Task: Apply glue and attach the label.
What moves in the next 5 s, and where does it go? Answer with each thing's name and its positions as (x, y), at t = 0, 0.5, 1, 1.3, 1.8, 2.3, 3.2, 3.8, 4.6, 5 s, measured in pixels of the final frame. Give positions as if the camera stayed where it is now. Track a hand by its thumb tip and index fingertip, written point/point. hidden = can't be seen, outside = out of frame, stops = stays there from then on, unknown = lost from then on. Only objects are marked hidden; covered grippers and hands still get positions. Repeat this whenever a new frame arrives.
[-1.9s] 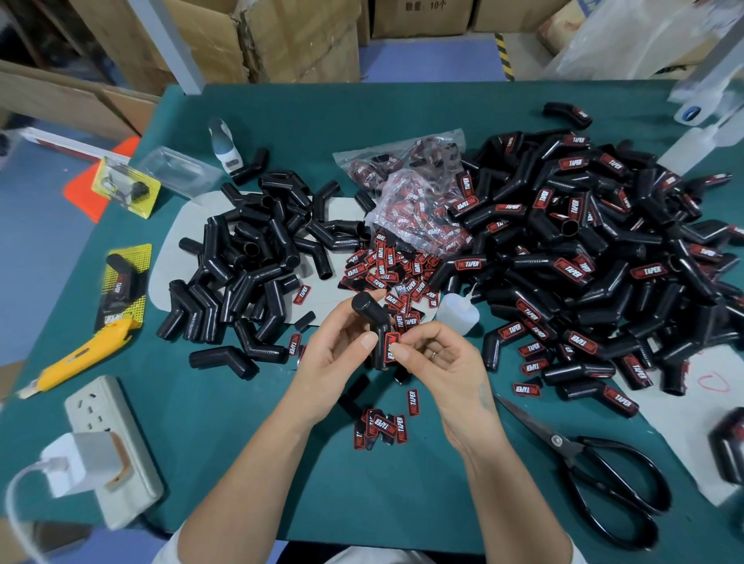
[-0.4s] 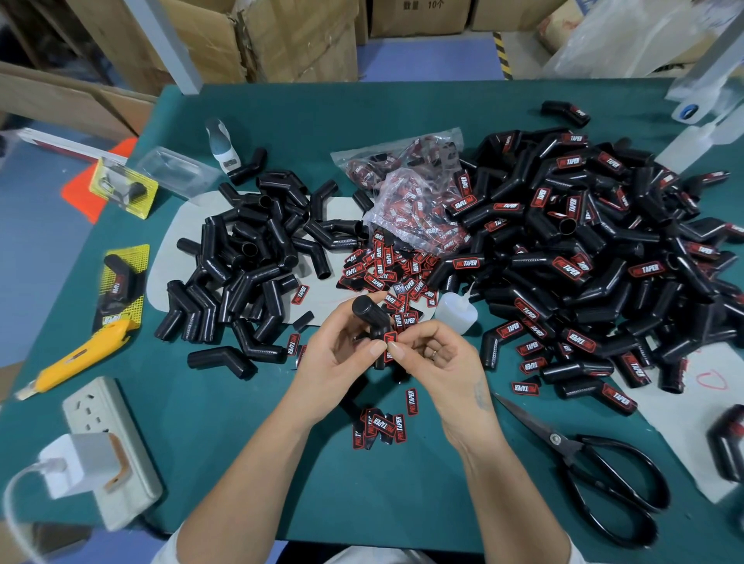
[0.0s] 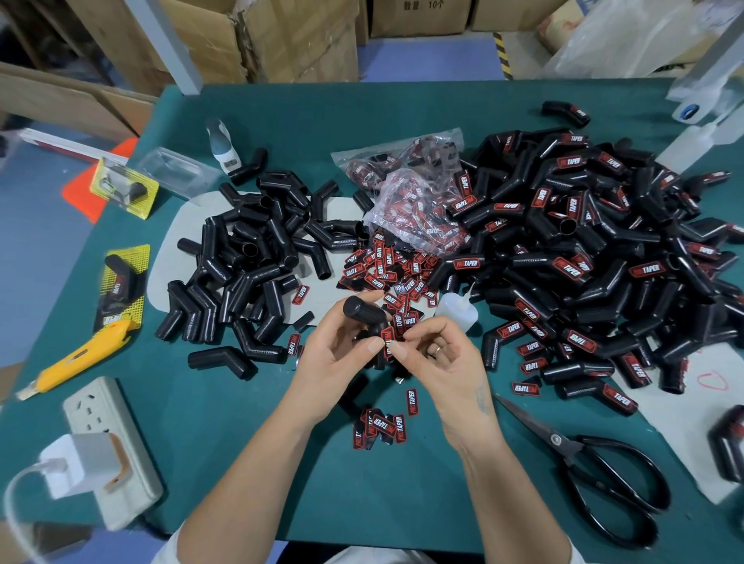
left hand: (377, 330)/(372, 288) (369, 323)/(356, 295) (380, 333)/(370, 306) (379, 330)/(367, 309) (375, 325)/(373, 305) (381, 331)/(385, 306) (385, 333)/(385, 304) (383, 334)/(365, 317) (384, 335)/(378, 316) (382, 335)/(380, 319)
right hand: (393, 346)/(406, 340) (388, 348)/(387, 339) (393, 344)/(398, 342) (390, 341)/(397, 342) (396, 339)/(395, 338) (397, 338)/(394, 336) (394, 339)/(393, 338) stops

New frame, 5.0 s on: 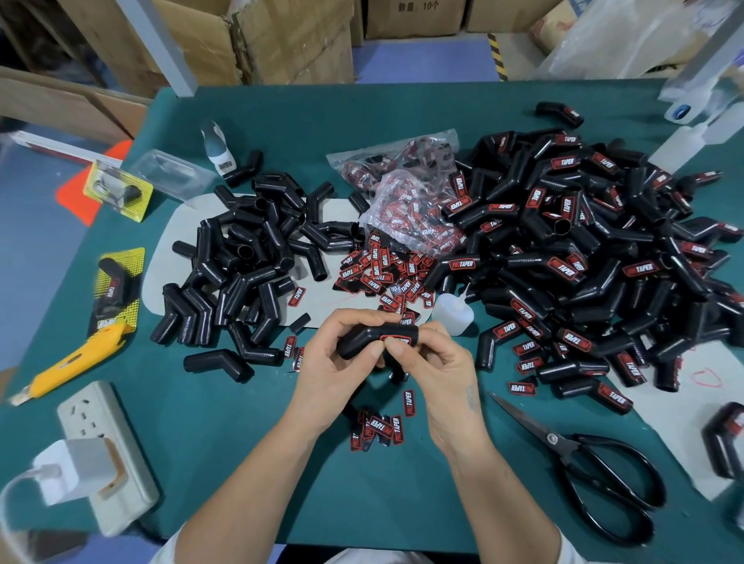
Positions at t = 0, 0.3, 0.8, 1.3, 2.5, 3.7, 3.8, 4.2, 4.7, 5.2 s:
left hand: (378, 337)/(376, 320) (378, 337)/(376, 323) (376, 335)/(371, 322) (377, 334)/(389, 331) (372, 331)/(380, 323) (377, 334)/(384, 322) (377, 333)/(384, 322) (375, 331)/(382, 321) (381, 340)/(385, 325) (377, 339)/(385, 336)
right hand: (389, 341)/(385, 340) (390, 337)/(384, 335) (396, 340)/(387, 341) (399, 333)/(392, 353) (397, 328)/(392, 357) (389, 333)/(379, 345) (391, 332)/(381, 344) (394, 332)/(383, 354) (390, 331)/(381, 332) (403, 327)/(388, 348)

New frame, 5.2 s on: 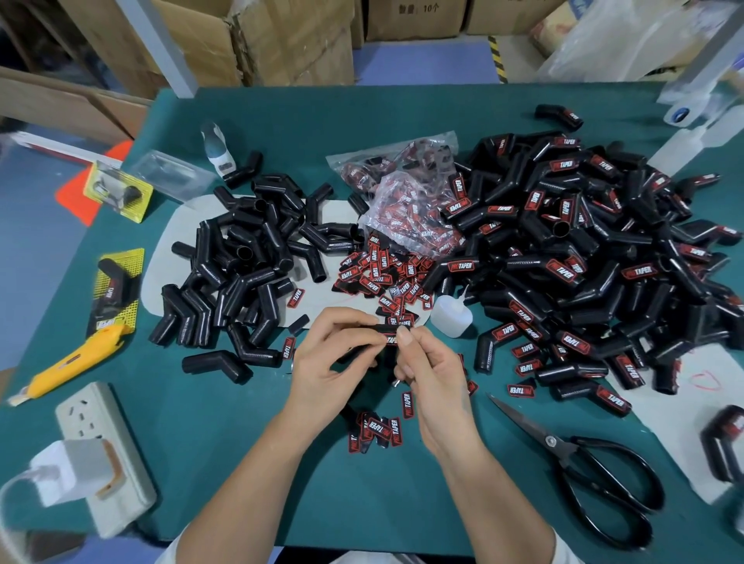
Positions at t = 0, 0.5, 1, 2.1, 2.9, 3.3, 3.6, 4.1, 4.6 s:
left hand: (376, 340)/(384, 337) (374, 336)/(385, 330) (372, 338)/(379, 330) (375, 343)/(383, 321) (374, 342)/(380, 322) (374, 337)/(379, 324) (374, 336)/(375, 326) (375, 338)/(364, 326) (376, 338)/(375, 327)
right hand: (402, 328)/(386, 350) (402, 328)/(393, 355) (405, 327)/(392, 350) (400, 329)/(389, 342) (399, 330)/(382, 343) (400, 332)/(402, 366) (393, 333)/(385, 363) (387, 344)/(385, 339) (398, 338)/(391, 340)

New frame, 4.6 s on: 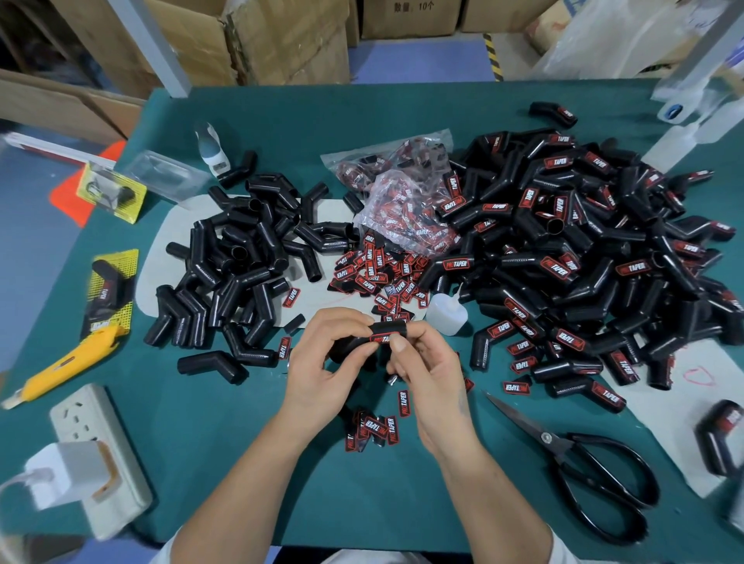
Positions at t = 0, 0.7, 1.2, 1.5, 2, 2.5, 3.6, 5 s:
left hand: (372, 337)/(369, 326) (363, 334)/(369, 322) (359, 334)/(365, 326) (362, 338)/(363, 328) (370, 346)/(366, 330) (369, 337)/(372, 316) (354, 338)/(366, 323) (364, 341)/(374, 317)
right hand: (393, 337)/(386, 339) (392, 339)/(390, 319) (385, 343)/(387, 326) (386, 346)/(384, 335) (380, 344)/(385, 327) (389, 340)/(387, 324) (392, 338)/(380, 318) (385, 341)/(387, 331)

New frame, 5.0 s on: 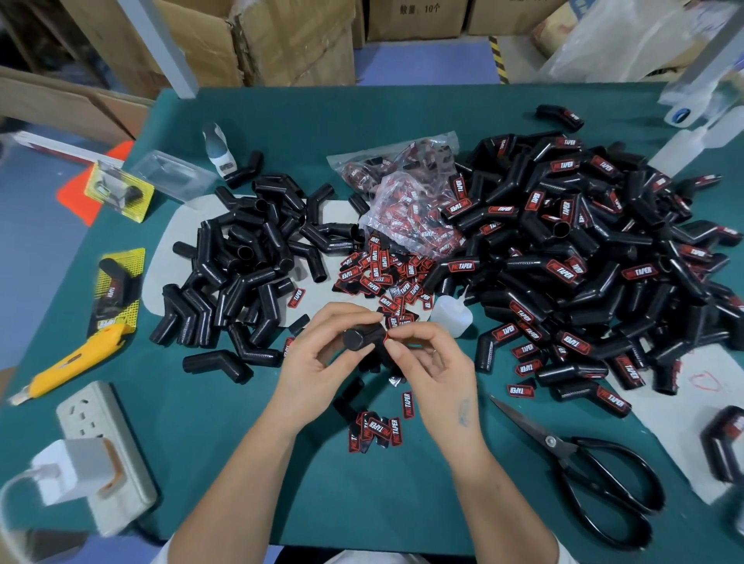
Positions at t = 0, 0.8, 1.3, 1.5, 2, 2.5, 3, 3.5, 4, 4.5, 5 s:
left hand: (369, 342)/(379, 318) (365, 345)/(380, 319) (367, 346)/(380, 319) (369, 344)/(380, 319) (370, 343)/(381, 317) (363, 337)/(364, 319) (376, 343)/(376, 333) (376, 343)/(377, 330) (379, 343)/(380, 330) (371, 337)/(376, 327) (370, 333)/(374, 326)
right hand: (391, 342)/(392, 332) (391, 341)/(392, 332) (391, 340)/(393, 331) (391, 340)/(393, 331) (392, 340)/(395, 330) (397, 342)/(408, 319) (389, 345)/(395, 327) (385, 349)/(390, 328) (392, 342)/(390, 325) (404, 336)/(392, 306) (394, 339)/(397, 310)

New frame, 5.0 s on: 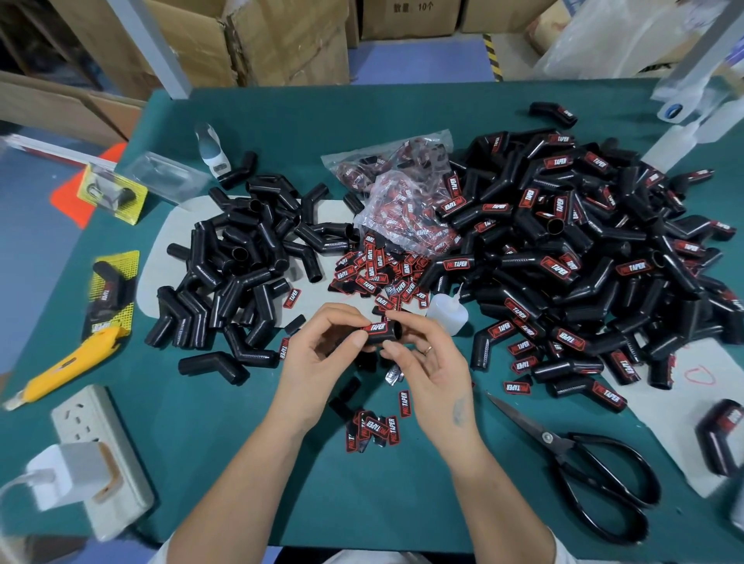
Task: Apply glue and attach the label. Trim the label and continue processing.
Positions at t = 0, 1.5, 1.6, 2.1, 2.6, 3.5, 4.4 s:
black elbow tube with red label: (370, 333) (551, 250) (546, 246) stops
plain black elbow tube: hidden hidden hidden hidden (378, 318) (384, 331) (384, 346)
small white glue bottle: (446, 313) (446, 313) (446, 313) (444, 314) (481, 327) (455, 337) (445, 329)
left hand: (365, 333)/(369, 326) (317, 307)/(328, 290) (290, 299)/(291, 273) (292, 272)/(292, 257) (363, 326)/(366, 301) (374, 333)/(385, 298) (368, 346)/(394, 314)
right hand: (389, 338)/(392, 309) (572, 267)/(591, 249) (578, 270)/(605, 245) (442, 327)/(453, 298) (478, 329)/(469, 302) (448, 336)/(445, 317) (431, 334)/(445, 319)

